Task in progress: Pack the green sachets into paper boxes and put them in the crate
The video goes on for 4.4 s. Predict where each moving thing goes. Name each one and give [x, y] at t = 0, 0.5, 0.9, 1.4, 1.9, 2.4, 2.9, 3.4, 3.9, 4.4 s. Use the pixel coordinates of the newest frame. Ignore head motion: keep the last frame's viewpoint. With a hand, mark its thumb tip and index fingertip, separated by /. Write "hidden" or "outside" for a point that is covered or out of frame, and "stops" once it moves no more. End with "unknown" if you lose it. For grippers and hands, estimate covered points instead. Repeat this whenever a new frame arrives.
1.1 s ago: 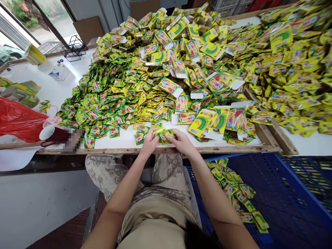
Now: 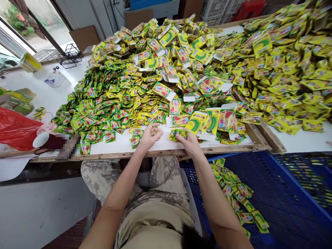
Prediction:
bunch of green and yellow sachets: [178, 135] [187, 134] [170, 135] [174, 130] [162, 126] [159, 130] stops
yellow-green paper box: [179, 121] [172, 124] [157, 137] [157, 138] [158, 142] stops
left hand: [164, 133]/[160, 126] [164, 124]/[163, 127] [155, 131]/[154, 128] [158, 138]/[156, 127] [161, 140]/[160, 131] stops
right hand: [174, 135]/[175, 133] [183, 133]/[184, 130] [166, 134]/[166, 131] [169, 133]/[172, 129] [158, 131]/[159, 127] [160, 134]/[159, 130] [161, 129]/[156, 127] [158, 132]/[159, 129] [160, 133]/[160, 133] [161, 129]/[160, 130]

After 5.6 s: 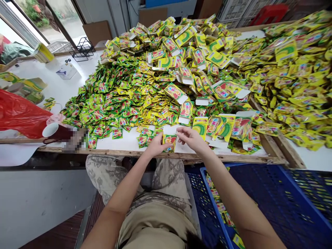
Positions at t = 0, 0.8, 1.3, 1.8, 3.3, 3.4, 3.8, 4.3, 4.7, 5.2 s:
yellow-green paper box: [169, 141] [169, 142] [168, 143] [169, 142] [190, 143] hidden hidden hidden hidden hidden
bunch of green and yellow sachets: hidden hidden hidden hidden hidden hidden hidden [155, 128] [162, 132] [160, 134]
left hand: [174, 145]/[171, 135] [170, 134]/[170, 131] [170, 137]/[167, 134] [167, 136]/[168, 133] [159, 136]/[157, 130] [153, 135]/[153, 134] [168, 135]/[163, 129] [159, 129]/[156, 128] [159, 134]/[155, 130] unknown
right hand: [176, 133]/[176, 131] [172, 134]/[174, 133] [171, 136]/[172, 135] [174, 137]/[174, 136] [191, 133]/[187, 132] unknown

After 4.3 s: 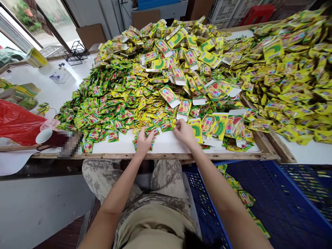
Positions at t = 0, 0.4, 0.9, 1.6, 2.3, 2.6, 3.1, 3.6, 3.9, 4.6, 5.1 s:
bunch of green and yellow sachets: [151, 130] [157, 134] [156, 136] [156, 139] [157, 137] [153, 135] [158, 135] [193, 136] [184, 136] [180, 123] [174, 129]
yellow-green paper box: [195, 130] [195, 130] [195, 130] [195, 130] [195, 130] [195, 130] [195, 130] [192, 129] [180, 136] [167, 140] [169, 141]
right hand: [176, 128]/[175, 123] [169, 136]/[170, 128] [160, 141]/[162, 138] [161, 137]/[164, 135] [157, 138]/[162, 136] [156, 138]/[161, 138] [155, 137]/[159, 133] [191, 137]/[194, 134] [182, 138]/[183, 134] [179, 127]/[177, 120] [176, 133]/[176, 128]

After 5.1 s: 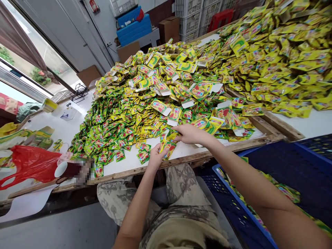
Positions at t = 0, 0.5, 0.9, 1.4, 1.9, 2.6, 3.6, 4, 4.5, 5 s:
bunch of green and yellow sachets: [172, 136] [166, 135] [161, 136] [161, 137] [161, 138] [161, 139] [161, 139] [161, 140] [163, 143] [163, 144]
left hand: [168, 148]/[168, 145] [168, 148]/[168, 143] [166, 155]/[166, 146] [167, 156]/[167, 148] [167, 156]/[166, 148] [166, 151]/[167, 146] [167, 152]/[167, 146] [167, 153]/[167, 147] [172, 150]/[173, 146] [172, 149]/[172, 146]
right hand: [175, 139]/[173, 134] [169, 140]/[169, 138] [166, 139]/[168, 138] [165, 140]/[165, 137] [165, 141]/[163, 137] [166, 140]/[164, 139] [164, 139]/[160, 136] [163, 138]/[161, 138] [167, 142]/[168, 142] [166, 141]/[167, 142]

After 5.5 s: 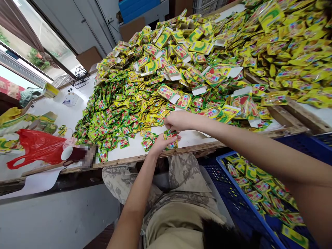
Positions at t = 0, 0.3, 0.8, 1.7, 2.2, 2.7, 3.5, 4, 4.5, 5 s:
yellow-green paper box: [171, 142] [172, 141] [171, 142] [171, 140] [169, 139] [170, 141] [171, 141] [249, 161] hidden hidden
bunch of green and yellow sachets: hidden hidden hidden hidden hidden hidden hidden hidden [170, 125] [172, 134]
left hand: [178, 138]/[179, 134] [178, 138]/[179, 135] [178, 139]/[180, 136] [171, 136]/[171, 130] [168, 130]/[163, 134] [168, 138]/[166, 135] [167, 138]/[168, 135] [153, 139]/[153, 135] [153, 122]/[153, 116] [148, 122]/[147, 121]
right hand: [174, 129]/[171, 131] [174, 127]/[172, 130] [174, 132]/[174, 137] [173, 133]/[171, 133] [168, 133]/[168, 130] [170, 138]/[168, 135] [174, 136]/[169, 134] [218, 142]/[215, 142] [172, 129]/[170, 121] [171, 133]/[172, 133]

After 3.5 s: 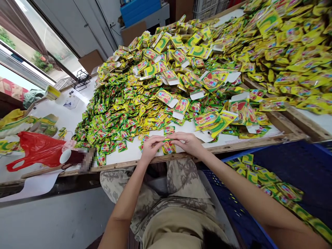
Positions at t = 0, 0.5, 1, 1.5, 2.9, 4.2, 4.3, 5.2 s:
yellow-green paper box: [168, 146] [245, 170] hidden hidden hidden hidden hidden hidden
bunch of green and yellow sachets: hidden hidden [168, 129] [170, 138] [159, 141] [212, 142] [215, 143] [177, 127]
yellow-green paper box: [205, 119] [205, 119] [205, 119] [205, 119] [205, 119] [208, 119] [205, 117] [159, 133]
left hand: [164, 143]/[165, 140] [150, 143]/[150, 140] [151, 126]/[151, 120] [145, 127]/[145, 125] [151, 132]/[148, 134] [212, 126]/[210, 109] [209, 125]/[207, 110] [165, 139]/[154, 126]
right hand: [171, 142]/[166, 139] [215, 149]/[212, 149] [171, 133]/[168, 125] [168, 138]/[170, 138] [159, 140]/[165, 138] [207, 144]/[210, 140] [208, 145]/[212, 139] [173, 131]/[178, 125]

